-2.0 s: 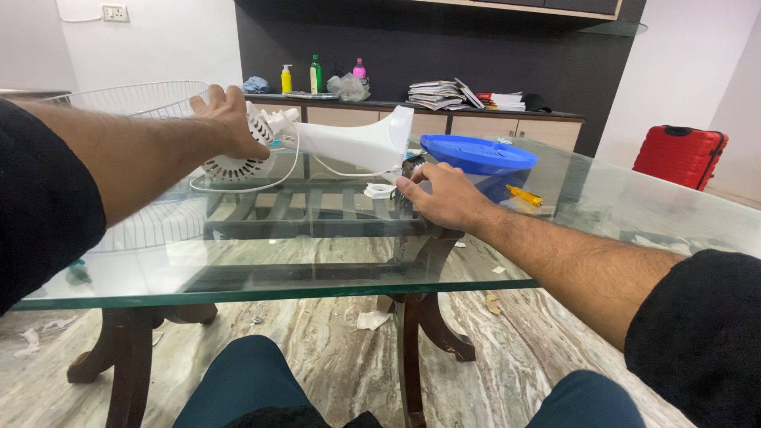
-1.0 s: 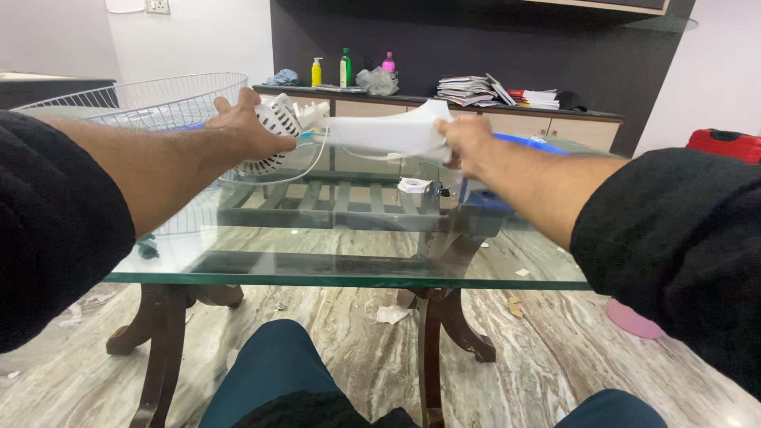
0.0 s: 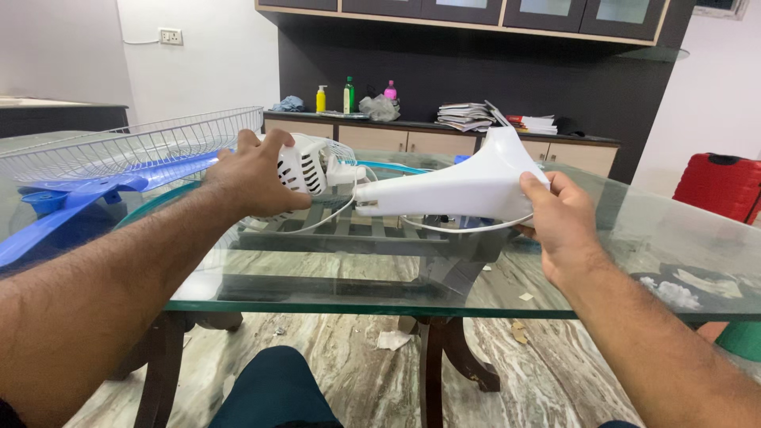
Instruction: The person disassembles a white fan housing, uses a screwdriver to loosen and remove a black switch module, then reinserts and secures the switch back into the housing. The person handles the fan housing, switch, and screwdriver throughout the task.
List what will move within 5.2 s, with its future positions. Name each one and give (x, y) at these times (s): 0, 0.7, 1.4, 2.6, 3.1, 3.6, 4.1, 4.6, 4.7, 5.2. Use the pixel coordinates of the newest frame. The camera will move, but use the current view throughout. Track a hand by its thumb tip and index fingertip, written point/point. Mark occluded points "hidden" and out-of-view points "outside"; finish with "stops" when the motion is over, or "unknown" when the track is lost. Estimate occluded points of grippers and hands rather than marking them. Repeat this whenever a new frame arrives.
white fan housing with motor: (428, 193) (378, 161) (362, 162) (367, 161) (383, 147) (353, 149) (344, 164) (347, 166) stops
blue plastic base cover: (464, 160) (464, 160) (464, 160) (464, 160) (464, 160) (464, 160) (464, 160) (507, 178) (509, 180) (507, 161)
left hand: (303, 204)/(284, 146) (298, 180)/(264, 134) (271, 174)/(256, 140) (186, 140)/(167, 107) (378, 148)/(355, 140) (338, 137)/(326, 139) (325, 150)/(319, 148) (326, 154)/(322, 154) (326, 154)/(319, 152) (329, 159)/(324, 160)
right hand: (529, 175)/(518, 184) (432, 135)/(435, 145) (330, 208)/(343, 201) (335, 204)/(345, 196) (324, 208)/(330, 193) (322, 214)/(320, 201) (432, 167)/(431, 159) (511, 198)/(515, 172) (518, 203)/(524, 188) (525, 180)/(536, 174)

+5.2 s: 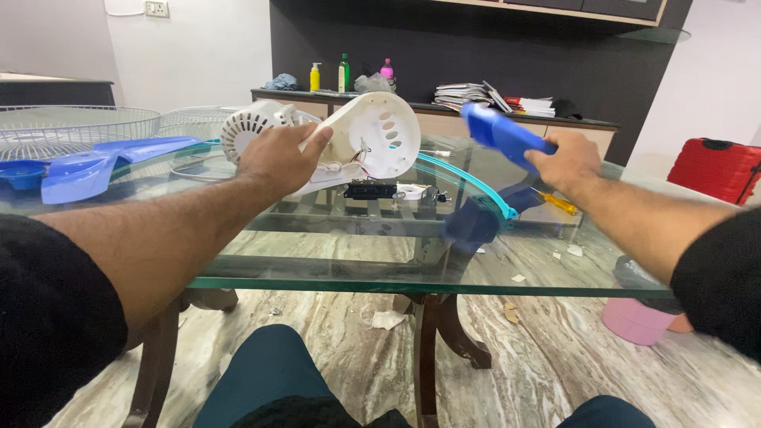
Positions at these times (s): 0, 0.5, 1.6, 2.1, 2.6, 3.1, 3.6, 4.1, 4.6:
white fan housing with motor: (345, 145) (345, 142) (348, 143) (349, 148) (351, 145) (354, 150) (360, 151) (319, 133) (322, 150)
black switch module: (371, 190) (371, 190) (371, 190) (374, 189) (393, 180) (401, 167) (408, 170) (414, 159) (416, 142)
blue plastic base cover: (509, 137) (528, 149) (551, 166) stops
left hand: (326, 132)/(321, 133) (322, 140)/(310, 135) (326, 141)/(314, 137) (324, 140)/(314, 138) (326, 142)/(315, 139) (357, 183)/(344, 129) (348, 179)/(349, 120) (411, 171)/(407, 153) (416, 152)/(398, 150)
right hand: (526, 157)/(538, 151) (542, 169)/(554, 161) (397, 190)/(413, 193) (403, 188)/(406, 186) (420, 158)/(418, 167) (435, 147)/(427, 158) (432, 147)/(429, 151) (432, 142)/(429, 137) (422, 166)/(453, 139)

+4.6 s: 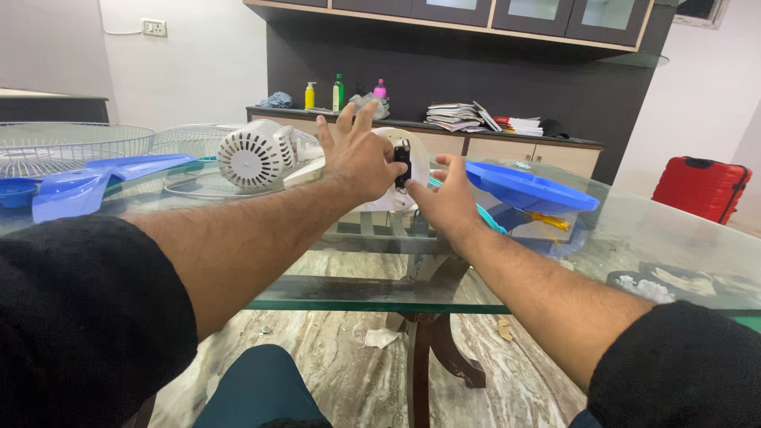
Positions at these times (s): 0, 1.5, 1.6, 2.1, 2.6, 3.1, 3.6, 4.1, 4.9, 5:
white fan housing with motor: (312, 170) (363, 196) (364, 196) (366, 199) (363, 193) (344, 188) (344, 186) (343, 188) (323, 125) (323, 125)
black switch module: (402, 165) (394, 172) (392, 171) (392, 170) (390, 170) (391, 170) (393, 167) (391, 171) (378, 104) (378, 104)
left hand: (403, 173)/(385, 170) (393, 164)/(382, 163) (391, 163)/(383, 162) (385, 169)/(376, 168) (384, 169)/(363, 133) (389, 182)/(374, 137) (391, 180)/(373, 143) (388, 180)/(375, 143) (373, 107)/(359, 92) (373, 107)/(360, 94)
right hand: (409, 186)/(439, 160) (399, 192)/(417, 169) (396, 194)/(416, 174) (397, 193)/(414, 178) (399, 192)/(415, 181) (403, 192)/(415, 180) (407, 199)/(413, 187) (407, 187)/(409, 185) (421, 162)/(412, 181) (421, 162)/(412, 180)

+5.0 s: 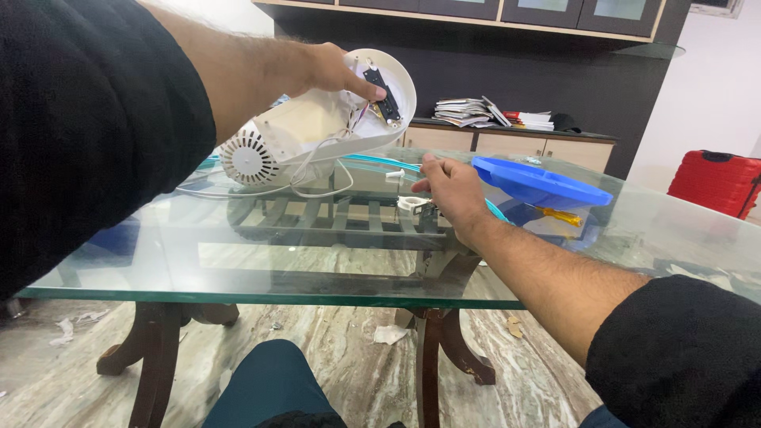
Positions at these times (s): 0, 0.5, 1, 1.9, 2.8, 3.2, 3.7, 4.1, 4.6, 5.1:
white fan housing with motor: (327, 119) (329, 106) (330, 110) (355, 175) (355, 176) stops
black switch module: (383, 96) (380, 72) (386, 77) (405, 173) (409, 175) (407, 172) (396, 163) (390, 168) (390, 167) (403, 168)
left hand: (378, 99)/(365, 87) (372, 80)/(350, 69) (367, 77)/(323, 72) (399, 179)/(392, 150) (390, 166)/(400, 147) (379, 163)/(394, 145) (383, 164)/(389, 145) (362, 160)/(372, 124) (375, 117)/(369, 113) (402, 134)/(407, 108)
right hand: (427, 155)/(418, 174) (427, 155)/(418, 174) (427, 155)/(418, 174) (414, 179)/(418, 174) (413, 184)/(422, 183) (412, 182)/(420, 180) (402, 176)/(412, 172) (397, 184)/(411, 152) (401, 181)/(406, 162) (415, 177)/(420, 172)

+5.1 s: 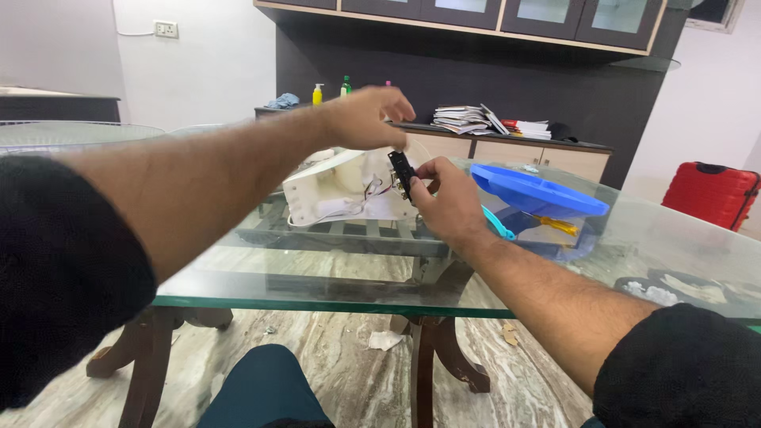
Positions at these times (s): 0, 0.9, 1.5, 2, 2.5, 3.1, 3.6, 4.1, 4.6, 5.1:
black switch module: (403, 174) (411, 176) (407, 168) (402, 171) (396, 163) (395, 159) (396, 161) (399, 164) (404, 166) (407, 166)
left hand: (403, 141)/(408, 115) (412, 143)/(409, 136) (392, 149)/(394, 138) (394, 155)/(376, 145) (387, 141)/(366, 147) (382, 133)/(372, 140) (386, 137)/(373, 144) (387, 136)/(380, 146) (404, 129)/(389, 145) (406, 133)/(398, 143)
right hand: (415, 183)/(420, 178) (420, 183)/(426, 182) (418, 176)/(422, 173) (412, 181)/(412, 171) (406, 190)/(412, 181) (404, 185)/(418, 195) (407, 186)/(421, 203) (413, 182)/(414, 188) (406, 184)/(411, 201) (406, 185)/(418, 184)

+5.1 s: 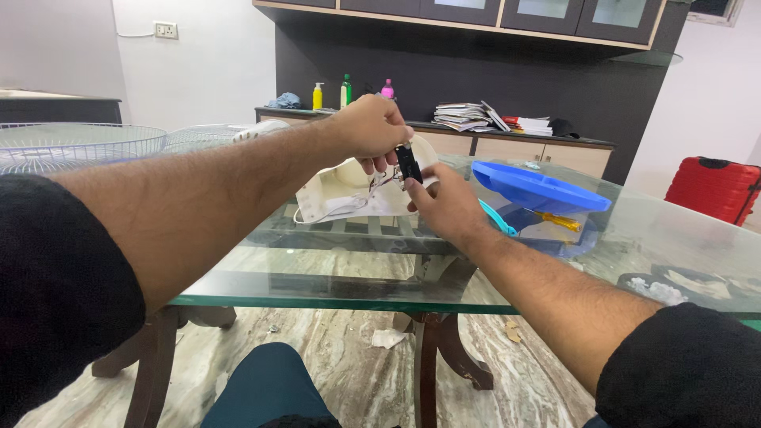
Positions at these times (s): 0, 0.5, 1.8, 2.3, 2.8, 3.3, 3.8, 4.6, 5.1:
black switch module: (408, 165) (417, 177) (413, 171) (415, 173) (411, 178) (410, 178) (410, 177) (405, 187) (398, 179)
left hand: (407, 132)/(399, 142) (411, 143)/(407, 117) (401, 170)/(402, 159) (404, 174)/(400, 155) (398, 173)/(398, 154) (405, 179)/(396, 166) (405, 178)/(394, 163) (407, 174)/(391, 159) (398, 165)/(391, 158)
right hand: (407, 184)/(420, 183) (412, 188)/(425, 187) (412, 182)/(425, 181) (418, 181)/(431, 179) (418, 200)/(433, 187) (429, 194)/(429, 184) (422, 199)/(427, 190) (412, 195)/(414, 191) (416, 188)/(423, 189)

